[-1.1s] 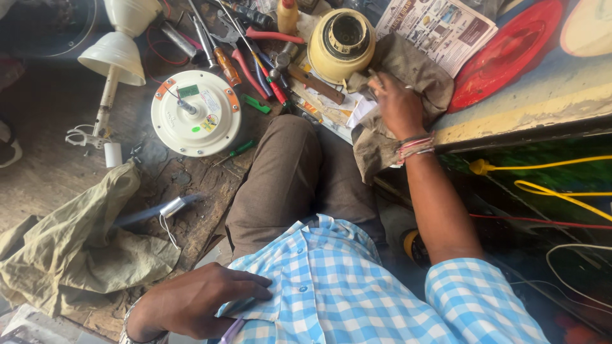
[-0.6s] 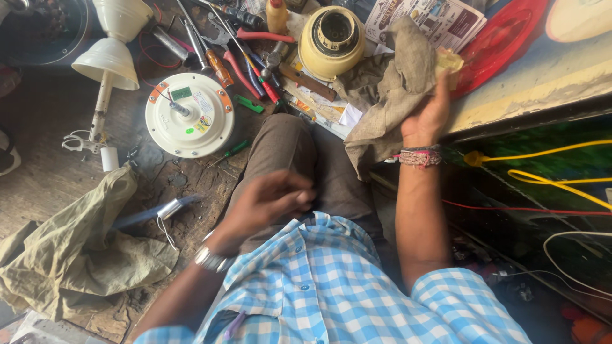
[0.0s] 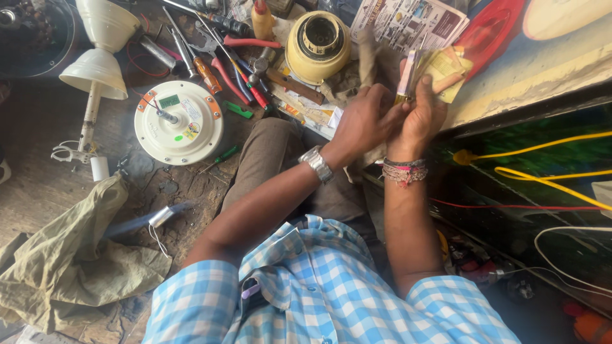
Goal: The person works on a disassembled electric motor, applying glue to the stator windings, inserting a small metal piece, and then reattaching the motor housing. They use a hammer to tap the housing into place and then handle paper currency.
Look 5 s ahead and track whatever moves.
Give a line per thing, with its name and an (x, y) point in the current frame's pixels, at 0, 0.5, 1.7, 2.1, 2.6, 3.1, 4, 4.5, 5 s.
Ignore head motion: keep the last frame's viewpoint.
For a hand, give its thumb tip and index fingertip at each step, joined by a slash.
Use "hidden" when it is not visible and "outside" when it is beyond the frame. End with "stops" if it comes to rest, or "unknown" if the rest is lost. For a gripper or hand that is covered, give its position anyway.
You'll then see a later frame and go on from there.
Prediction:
bunch of banknotes: (440, 71) (441, 56) hidden hidden hidden hidden hidden hidden hidden
small yellow screwdriver: (404, 94) (332, 149) (270, 164) (268, 162) (262, 203) (259, 222) hidden hidden hidden
left hand: (405, 109)/(387, 102) (320, 173)/(315, 167) (269, 182)/(271, 180) (264, 186)/(266, 179) (231, 286)/(249, 250) (237, 284)/(234, 264) (224, 284)/(239, 254) (242, 276)/(237, 269) (244, 280)/(256, 258)
right hand: (425, 79)/(415, 70) (421, 69)/(424, 51) (258, 308)/(260, 299) (239, 274)/(229, 270) (269, 211)/(249, 193) (249, 243)/(231, 218) (258, 268)/(238, 271) (243, 261)/(219, 269) (257, 239)/(234, 227)

